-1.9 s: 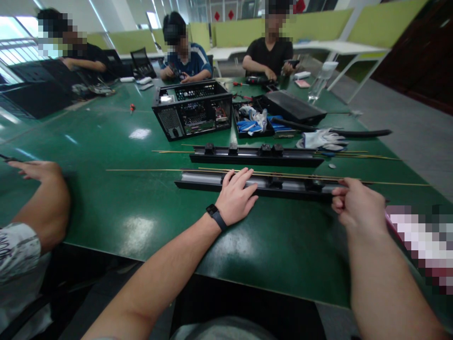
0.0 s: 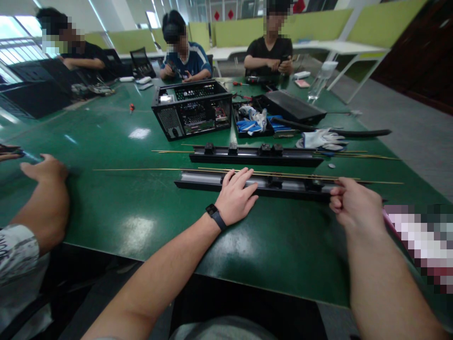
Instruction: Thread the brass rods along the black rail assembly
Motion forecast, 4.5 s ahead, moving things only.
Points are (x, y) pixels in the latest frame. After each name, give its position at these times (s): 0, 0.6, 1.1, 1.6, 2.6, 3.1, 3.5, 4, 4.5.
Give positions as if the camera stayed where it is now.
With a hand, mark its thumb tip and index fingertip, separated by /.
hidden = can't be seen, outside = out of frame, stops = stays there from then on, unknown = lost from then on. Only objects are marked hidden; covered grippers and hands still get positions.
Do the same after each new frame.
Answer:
long thin brass rod: (248, 173) (233, 172) (222, 171) stops

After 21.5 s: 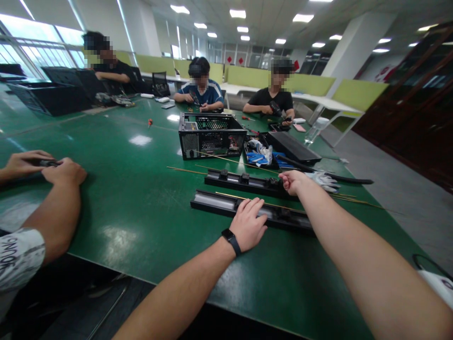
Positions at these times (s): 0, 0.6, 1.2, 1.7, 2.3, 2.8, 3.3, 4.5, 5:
long thin brass rod: (283, 175) (280, 181) stops
shorter brass rod: (273, 206) (273, 206) (273, 206) (273, 206) (278, 206) (272, 203) (273, 203) (258, 200) (255, 200)
left hand: (266, 226)/(265, 220) (265, 226)/(265, 220) (265, 227)/(265, 220) (265, 225)/(266, 220) (259, 219)/(264, 219) (254, 217)/(258, 216) (257, 217)/(259, 216) (261, 220)/(262, 216) (261, 219)/(260, 217)
right hand: (280, 175)/(278, 174) (281, 174)/(280, 175) (299, 171)/(299, 174) (354, 217)/(357, 218) (348, 221)/(352, 220) (344, 220)/(348, 220) (343, 222)/(347, 218) (331, 217)/(328, 214) (321, 214)/(318, 216)

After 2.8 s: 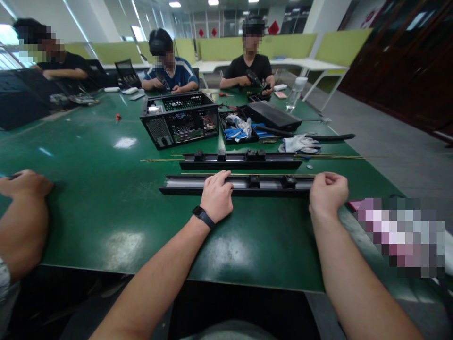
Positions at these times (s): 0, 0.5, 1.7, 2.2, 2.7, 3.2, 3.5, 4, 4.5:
shorter brass rod: (251, 175) (252, 174) (237, 175) (234, 175) (230, 177) (241, 178) (248, 178) (251, 177) (269, 177)
left hand: (230, 191)/(234, 189) (232, 190)/(236, 189) (237, 192)/(238, 188) stops
right hand: (321, 176)/(324, 175) (320, 178)/(324, 174) (307, 175)/(305, 173) (297, 175)/(296, 177) (295, 174)/(295, 179) (305, 173)/(304, 182) (310, 175)/(307, 181) (312, 172)/(304, 176) (317, 173)/(308, 177)

